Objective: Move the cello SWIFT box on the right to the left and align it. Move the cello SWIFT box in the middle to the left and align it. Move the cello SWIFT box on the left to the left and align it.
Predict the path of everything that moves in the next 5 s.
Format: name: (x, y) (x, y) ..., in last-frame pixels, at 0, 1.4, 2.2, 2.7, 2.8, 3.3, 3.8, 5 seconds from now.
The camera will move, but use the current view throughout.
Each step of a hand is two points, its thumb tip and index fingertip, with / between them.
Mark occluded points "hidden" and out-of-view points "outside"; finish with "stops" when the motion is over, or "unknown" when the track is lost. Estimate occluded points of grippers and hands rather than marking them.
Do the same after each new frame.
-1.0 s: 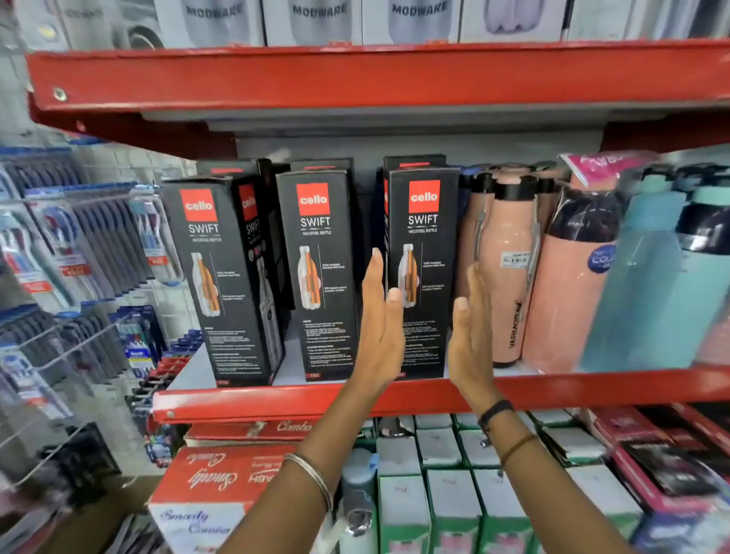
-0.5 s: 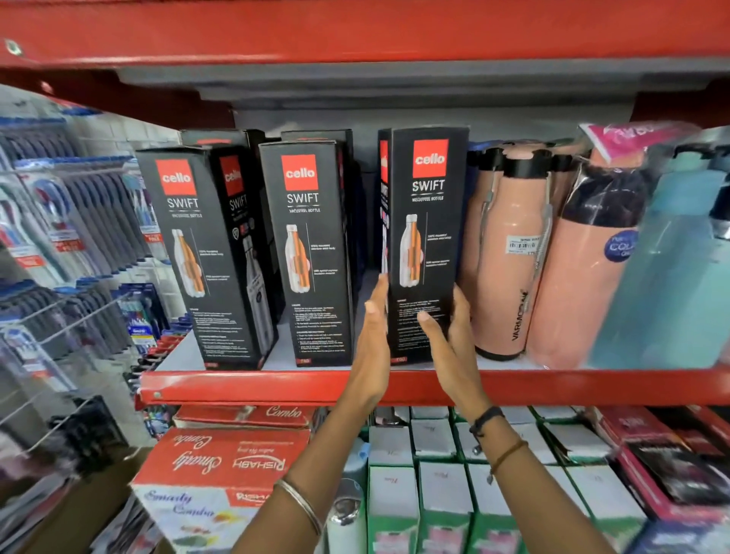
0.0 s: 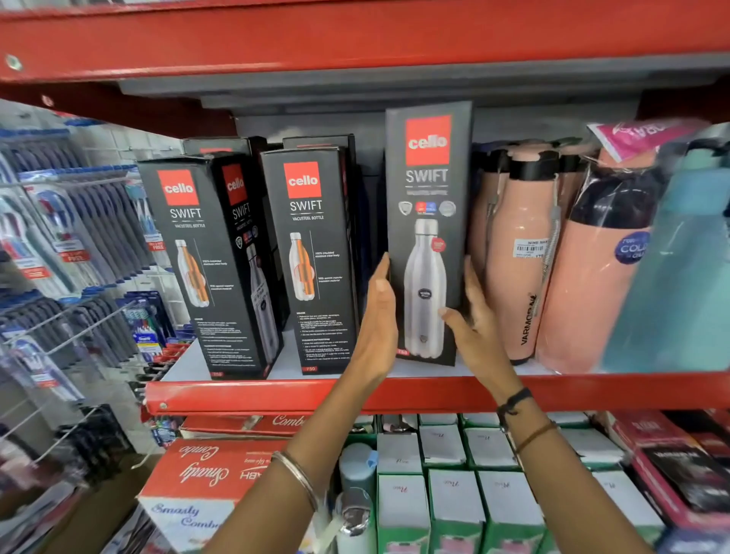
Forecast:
black cello SWIFT bottle box: (427, 236) (429, 259) stops
black cello SWIFT bottle box: (316, 260) (322, 225) (316, 259) stops
black cello SWIFT bottle box: (212, 266) (212, 266) (212, 266) (212, 266) (217, 266) (194, 242) (214, 262) (191, 269)
left hand: (394, 277)/(388, 251) (235, 289)/(291, 260) (261, 314)/(280, 286) (154, 313)/(175, 292) (147, 316)/(183, 292) (109, 288)/(148, 267) (142, 317)/(173, 286) (225, 343)/(259, 298)
right hand: (438, 309)/(463, 261) (295, 311)/(367, 260) (337, 329)/(360, 293) (233, 347)/(263, 310) (230, 351)/(259, 314) (198, 325)/(251, 273) (239, 335)/(264, 306) (339, 318)/(357, 294)

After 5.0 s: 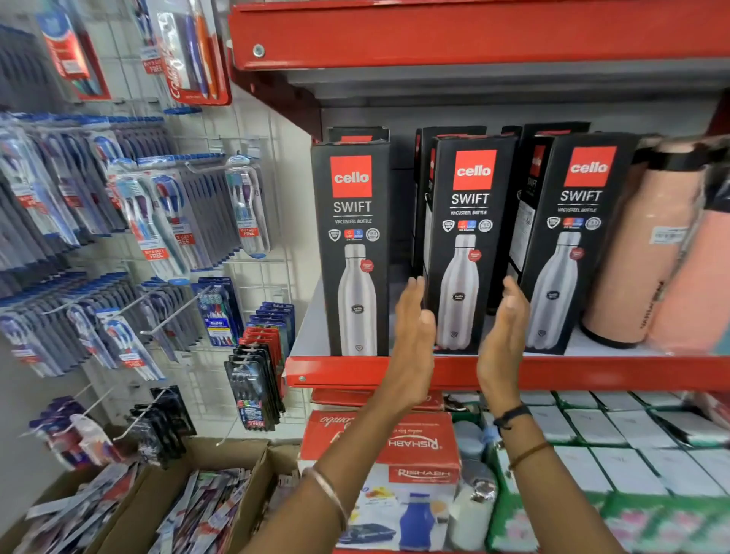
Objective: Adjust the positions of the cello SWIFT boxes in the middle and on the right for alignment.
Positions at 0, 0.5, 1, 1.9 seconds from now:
left hand: (436, 313)/(424, 277) (441, 291)/(437, 269) (474, 312)/(450, 273) (578, 294)/(545, 271)
right hand: (512, 295)/(504, 275) (520, 302)/(490, 289) (562, 310)/(519, 290) (657, 300)/(592, 291)

